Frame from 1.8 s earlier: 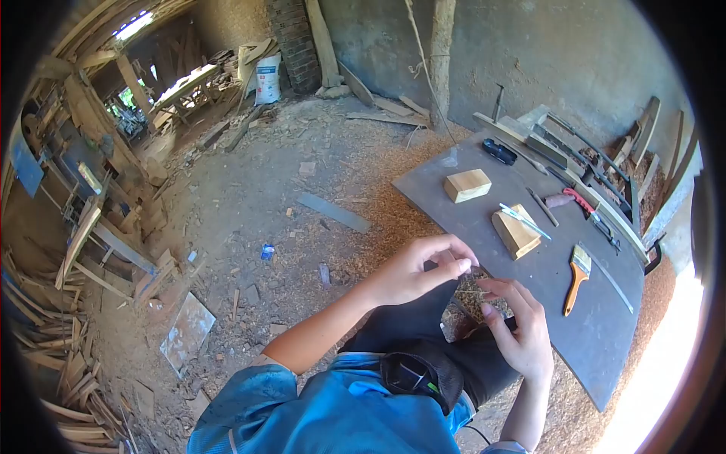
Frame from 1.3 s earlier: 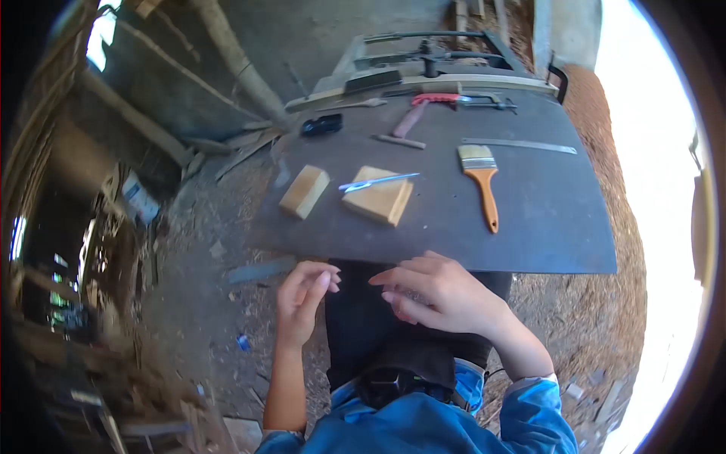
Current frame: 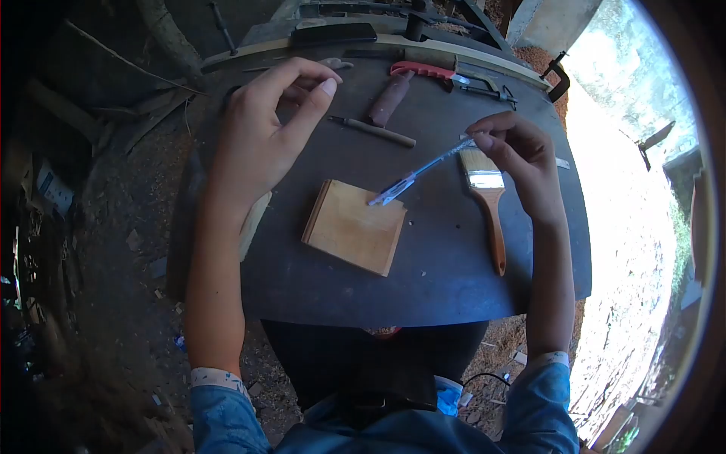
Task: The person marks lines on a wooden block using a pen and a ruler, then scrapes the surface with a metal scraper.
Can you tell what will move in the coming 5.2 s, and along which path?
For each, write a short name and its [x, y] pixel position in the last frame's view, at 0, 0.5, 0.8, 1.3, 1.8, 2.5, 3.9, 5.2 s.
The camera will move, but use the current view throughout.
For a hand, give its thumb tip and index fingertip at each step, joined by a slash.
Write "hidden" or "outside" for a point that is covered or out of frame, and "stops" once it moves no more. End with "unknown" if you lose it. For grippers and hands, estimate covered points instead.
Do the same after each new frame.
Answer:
clear blue ballpoint pen: [422, 170] [503, 125] [492, 128] [503, 128] [502, 123] [500, 100] [463, 101] hidden
large square wooden block: [354, 227] [354, 227] [354, 227] [354, 227] [354, 227] [354, 227] [394, 167] [403, 172]
left hand: [329, 87]/[331, 82] [467, 210]/[471, 194] [615, 344]/[619, 322] [580, 244]/[577, 232] [365, 100]/[354, 81] [361, 125]/[352, 119] [416, 196]/[416, 125] [407, 209]/[393, 134]
right hand: [480, 138]/[470, 128] [523, 106]/[520, 103] [515, 110]/[514, 103] [508, 111]/[515, 104] [491, 125]/[495, 134] [485, 125]/[498, 139] [467, 134]/[467, 108] [527, 106]/[512, 121]

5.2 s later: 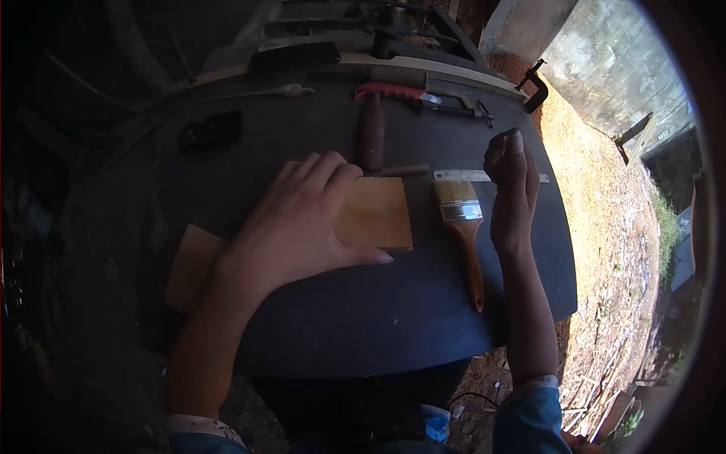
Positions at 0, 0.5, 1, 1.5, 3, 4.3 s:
clear blue ballpoint pen: hidden [512, 182] [495, 175] [497, 173] [491, 179] [498, 174]
large square wooden block: [369, 213] [372, 211] [382, 183] [384, 193] [408, 180] [432, 192]
left hand: [374, 257]/[355, 173] [369, 256]/[351, 178] [367, 163]/[345, 154] [384, 232]/[368, 166] [406, 243]/[466, 209] [422, 233]/[415, 150]
right hand: [508, 134]/[490, 151] [483, 143]/[467, 131] [506, 137]/[468, 134] [506, 136]/[468, 138] [488, 142]/[461, 144] [492, 140]/[469, 137]

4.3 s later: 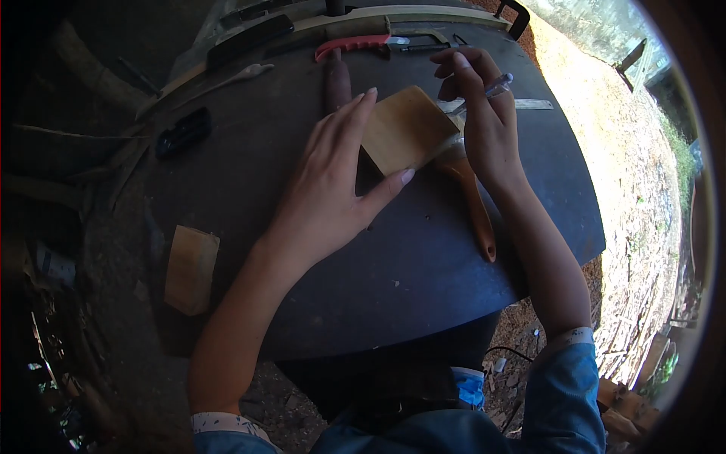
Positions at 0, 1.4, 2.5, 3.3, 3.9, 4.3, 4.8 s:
clear blue ballpoint pen: [479, 96] [453, 122] [421, 176] [407, 172] [413, 176] [416, 181] [392, 136]
large square wooden block: [407, 133] [366, 185] [354, 186] stops
left hand: [406, 180]/[373, 91] [372, 244]/[336, 138] stops
right hand: [459, 59]/[435, 64] [399, 115]/[389, 108] [375, 193]/[376, 179] [362, 193]/[370, 180] [364, 201]/[378, 186] [368, 208]/[383, 194] [346, 172]/[349, 161]

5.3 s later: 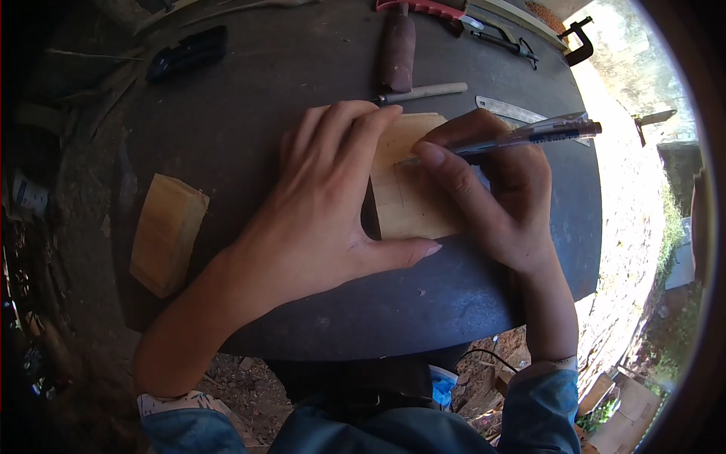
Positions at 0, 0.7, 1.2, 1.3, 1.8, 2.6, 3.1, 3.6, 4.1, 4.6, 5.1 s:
clear blue ballpoint pen: [499, 143] [521, 127] [530, 121] [530, 121] [525, 133] [504, 167] [505, 167] [511, 167] [515, 161] [515, 159] [523, 142]
right hand: [432, 163]/[426, 152] [458, 146]/[450, 143] [477, 136]/[468, 133] [478, 138]/[468, 132] [474, 182]/[469, 163] [432, 203]/[432, 193] [437, 210]/[435, 199] [443, 208]/[440, 200] [454, 206]/[449, 196] [460, 208]/[451, 195] [473, 190]/[465, 182]

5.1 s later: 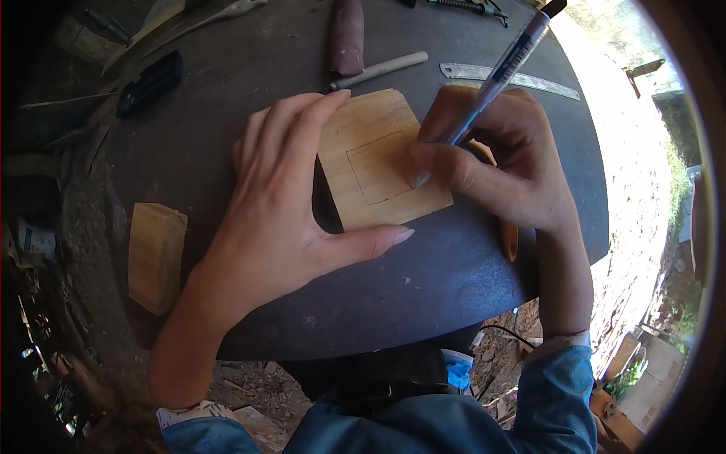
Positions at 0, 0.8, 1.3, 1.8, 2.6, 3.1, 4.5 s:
clear blue ballpoint pen: [483, 100] [484, 99] [480, 134] [477, 168] [474, 173] [473, 181] [478, 162]
large square wooden block: [379, 160] [379, 160] [344, 143] [349, 132] stops
left hand: [379, 232]/[352, 93] [377, 231]/[350, 93] [347, 207]/[316, 77] [349, 197]/[332, 49] stops
right hand: [431, 163]/[427, 157] [436, 156]/[432, 155] [398, 164]/[403, 136] [390, 168]/[399, 156] [396, 173]/[394, 165] [390, 198]/[399, 180] [397, 170]/[400, 158]

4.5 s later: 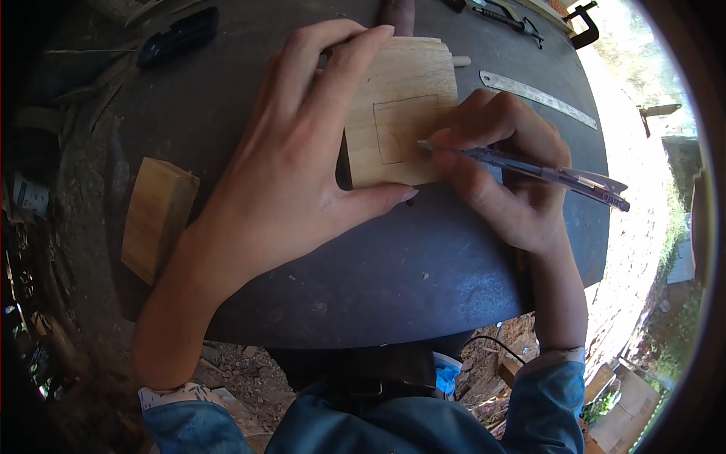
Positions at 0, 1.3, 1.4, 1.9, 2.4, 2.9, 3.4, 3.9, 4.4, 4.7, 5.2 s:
clear blue ballpoint pen: [524, 169] [503, 168] [501, 167] [503, 167] [504, 167] [521, 170] [518, 170] [525, 160] [512, 167] [520, 165] [524, 162]
right hand: [444, 163]/[451, 152] [420, 166]/[430, 146] [420, 164]/[430, 145] [421, 165]/[429, 145] [422, 163]/[434, 144] [443, 157]/[453, 147] [441, 157]/[447, 147] [442, 146]/[451, 133] [430, 155]/[441, 139] [437, 150]/[450, 140] [442, 145]/[453, 135]

